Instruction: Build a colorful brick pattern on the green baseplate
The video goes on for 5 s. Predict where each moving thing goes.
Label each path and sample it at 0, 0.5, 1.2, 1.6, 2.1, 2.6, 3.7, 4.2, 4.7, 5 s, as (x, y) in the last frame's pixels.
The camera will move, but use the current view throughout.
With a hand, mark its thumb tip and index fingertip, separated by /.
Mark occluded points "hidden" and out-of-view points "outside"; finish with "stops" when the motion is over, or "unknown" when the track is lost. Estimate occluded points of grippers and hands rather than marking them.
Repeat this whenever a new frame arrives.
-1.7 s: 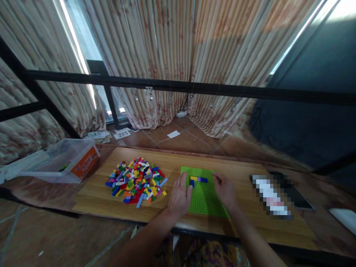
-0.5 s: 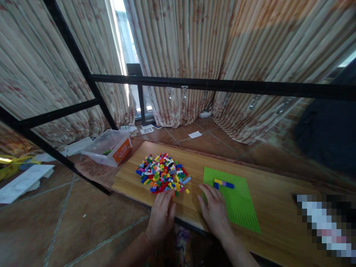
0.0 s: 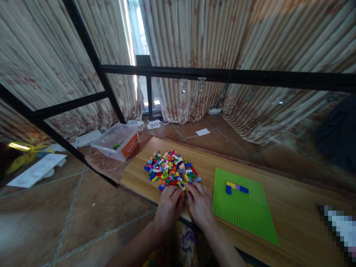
small orange brick: (182, 194) (194, 196) (217, 195) (229, 195) stops
left hand: (182, 196)/(185, 193) (195, 199)/(197, 196) (228, 195)/(231, 197) (225, 196)/(229, 192) (226, 196)/(228, 196) (225, 195)/(227, 195) (222, 201)/(229, 190) (220, 204)/(229, 192) (218, 204)/(227, 190) (217, 203)/(225, 189)
right hand: (190, 192)/(185, 185) (205, 204)/(199, 197) (248, 208)/(242, 203) (236, 199)/(234, 196) (233, 196)/(231, 195) (233, 196)/(231, 195) (249, 201)/(243, 197) (252, 202)/(245, 198) (254, 203)/(248, 199) (254, 203)/(248, 199)

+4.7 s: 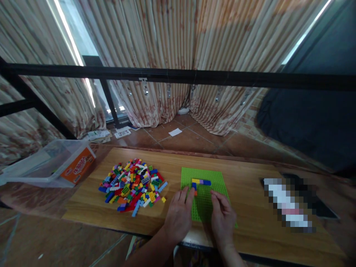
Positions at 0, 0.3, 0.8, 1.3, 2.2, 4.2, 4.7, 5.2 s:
small orange brick: (196, 194) (196, 194) (196, 194) (196, 193) (212, 187) (179, 183) (174, 186) (169, 189)
yellow brick: (152, 197) (152, 197) (152, 197) (152, 197) (152, 197) (152, 197) (151, 196) (168, 188)
left hand: (186, 208)/(193, 190) (185, 207)/(191, 189) (187, 206)/(192, 192) (188, 206)/(193, 194) (187, 206)/(192, 194) (194, 214)/(199, 202) unknown
right hand: (214, 197)/(211, 193) (214, 197)/(210, 193) (199, 196)/(199, 191) (196, 196)/(198, 193) (212, 188)/(215, 189) (178, 184)/(179, 183) (150, 197)/(152, 195) (169, 193)/(169, 184)

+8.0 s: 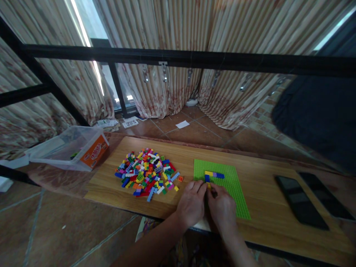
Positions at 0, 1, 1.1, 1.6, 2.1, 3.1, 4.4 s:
left hand: (203, 197)/(209, 186) (206, 198)/(210, 186) (206, 198)/(210, 186) (204, 197)/(209, 186) (202, 200)/(208, 187) (204, 210)/(209, 192) (129, 182)/(126, 170)
right hand: (209, 188)/(208, 186) (210, 190)/(208, 185) (210, 190)/(208, 185) (209, 190)/(207, 184) (230, 207)/(227, 200) (223, 216)/(222, 207) (178, 178)/(176, 171)

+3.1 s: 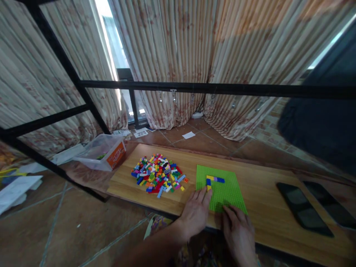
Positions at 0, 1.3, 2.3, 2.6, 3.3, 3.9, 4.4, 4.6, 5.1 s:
dark green brick: (176, 174) (181, 174) (216, 190) (213, 191) (214, 192) (214, 192) (215, 192) (215, 192) hidden
left hand: (207, 208)/(212, 192) (144, 179)/(142, 169) (205, 196)/(211, 186) (205, 196)/(210, 187) (207, 201)/(212, 193) (208, 200)/(212, 194) (203, 197)/(209, 185) (205, 198)/(211, 189) (205, 193)/(209, 188)
right hand: (225, 215)/(224, 208) (184, 177)/(182, 172) (220, 193)/(216, 189) (217, 194)/(215, 190) (217, 194)/(214, 191) (216, 195)/(214, 190) (225, 189)/(227, 185) (220, 189)/(224, 185) (212, 194)/(212, 188)

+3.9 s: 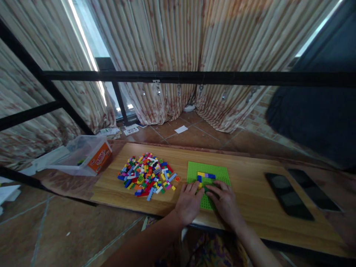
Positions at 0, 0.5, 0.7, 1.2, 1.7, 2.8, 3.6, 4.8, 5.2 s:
left hand: (200, 198)/(204, 191) (195, 195)/(201, 182) (197, 195)/(203, 186) (196, 191)/(201, 186) (196, 193)/(201, 186) (190, 189)/(197, 185) (195, 193)/(200, 186) (197, 193)/(202, 187) (194, 191)/(202, 184)
right hand: (208, 192)/(206, 186) (216, 185)/(219, 180) (212, 186)/(215, 180) (204, 192)/(204, 185) (199, 194)/(200, 186) (202, 192)/(204, 189) (202, 189)/(202, 186) (207, 194)/(201, 187) (215, 188)/(213, 181)

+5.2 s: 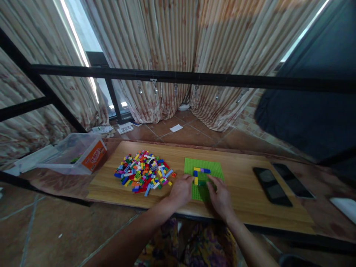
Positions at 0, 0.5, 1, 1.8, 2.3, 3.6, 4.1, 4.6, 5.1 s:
small lavender brick: hidden hidden hidden hidden hidden (160, 175) (207, 190) (206, 183) (207, 184)
left hand: (189, 186)/(197, 179) (196, 183)/(194, 179) (197, 184)/(193, 182) (199, 181)/(194, 182) (163, 204)/(162, 208) (161, 177)/(163, 174) (201, 196)/(205, 192) (199, 184)/(203, 179) (207, 184)/(206, 185)
right hand: (208, 183)/(206, 177) (204, 181)/(201, 182) (204, 183)/(201, 183) (206, 181)/(204, 182) (191, 184)/(187, 180) (196, 203)/(192, 196) (208, 193)/(206, 189) (209, 185)/(205, 184) (209, 184)/(204, 185)

